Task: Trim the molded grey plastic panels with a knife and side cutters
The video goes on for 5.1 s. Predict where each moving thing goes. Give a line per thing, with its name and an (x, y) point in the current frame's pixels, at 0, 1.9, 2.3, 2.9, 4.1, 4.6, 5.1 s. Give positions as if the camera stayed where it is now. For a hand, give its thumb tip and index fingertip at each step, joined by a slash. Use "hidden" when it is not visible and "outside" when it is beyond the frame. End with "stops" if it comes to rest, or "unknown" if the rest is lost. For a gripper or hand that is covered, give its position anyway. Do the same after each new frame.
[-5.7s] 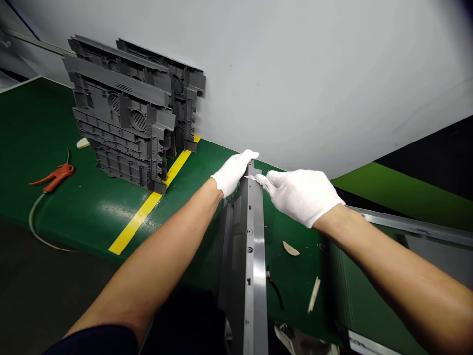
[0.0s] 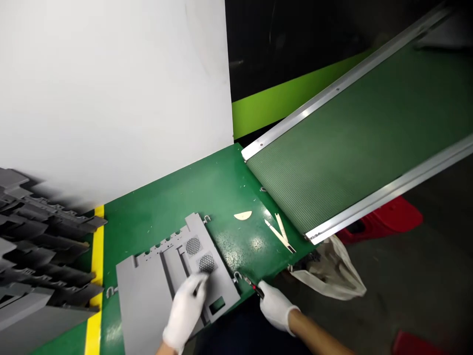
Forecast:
grey molded plastic panel: (171, 291) (174, 288) (172, 284) (169, 278) (175, 282) stops
red and black side cutters: (255, 287) (245, 292) (245, 289) (262, 285) (208, 228) (210, 230) (214, 229)
small grey hook-shaped plastic sprue: (237, 277) (242, 279) (260, 270) (287, 257) hidden hidden hidden
small grey hook-shaped plastic sprue: (207, 218) (207, 218) (207, 218) (207, 218) (207, 218) (195, 209) (183, 200)
left hand: (207, 279)/(209, 275) (251, 276)/(239, 276) unknown
right hand: (266, 298)/(258, 295) (243, 293)/(251, 301) (244, 293)/(252, 300) (261, 284)/(262, 298) (205, 229)/(212, 239) (205, 230)/(213, 238) (212, 231)/(216, 240)

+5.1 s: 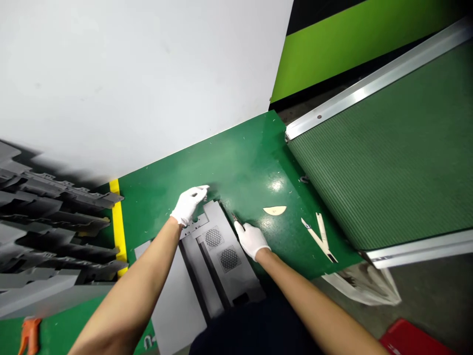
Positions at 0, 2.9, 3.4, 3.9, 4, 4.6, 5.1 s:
grey molded plastic panel: (198, 276) (224, 274) (230, 278) (226, 277) (226, 277) (231, 276) (218, 272)
red and black side cutters: (239, 223) (289, 278) (287, 278) (292, 286) (296, 285) (295, 259) (257, 225)
small grey hook-shaped plastic sprue: hidden (281, 261) (281, 263) (293, 244) (295, 241) hidden hidden
left hand: (207, 192)/(206, 199) (299, 275)/(283, 270) (307, 277)/(291, 277) unknown
right hand: (238, 226)/(241, 234) (289, 285)/(289, 286) (289, 283)/(290, 287) (294, 291)/(297, 293) (299, 290)/(298, 295) (297, 263)/(290, 270) (256, 226)/(258, 235)

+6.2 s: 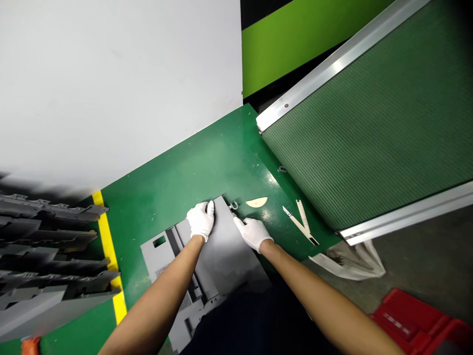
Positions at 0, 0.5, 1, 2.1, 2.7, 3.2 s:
grey molded plastic panel: (202, 266) (202, 266) (211, 265) (210, 262) (210, 262) (214, 280)
red and black side cutters: (239, 217) (236, 212) (236, 214) (236, 214) (292, 261) (276, 248)
left hand: (212, 202)/(210, 206) (211, 203)/(210, 206) (242, 205)/(233, 208) unknown
right hand: (236, 218)/(241, 230) (233, 214)/(239, 225) (233, 217)/(239, 221) (238, 215)/(244, 225) (293, 265)/(287, 278) (274, 252)/(280, 250)

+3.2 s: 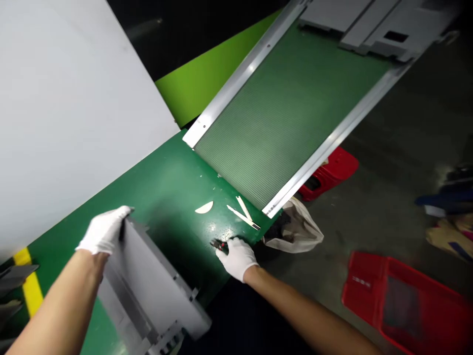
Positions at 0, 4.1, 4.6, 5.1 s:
slim trimming knife: (243, 218) hidden hidden outside
red and black side cutters: (222, 247) outside stops
left hand: (133, 207)/(132, 212) outside outside outside

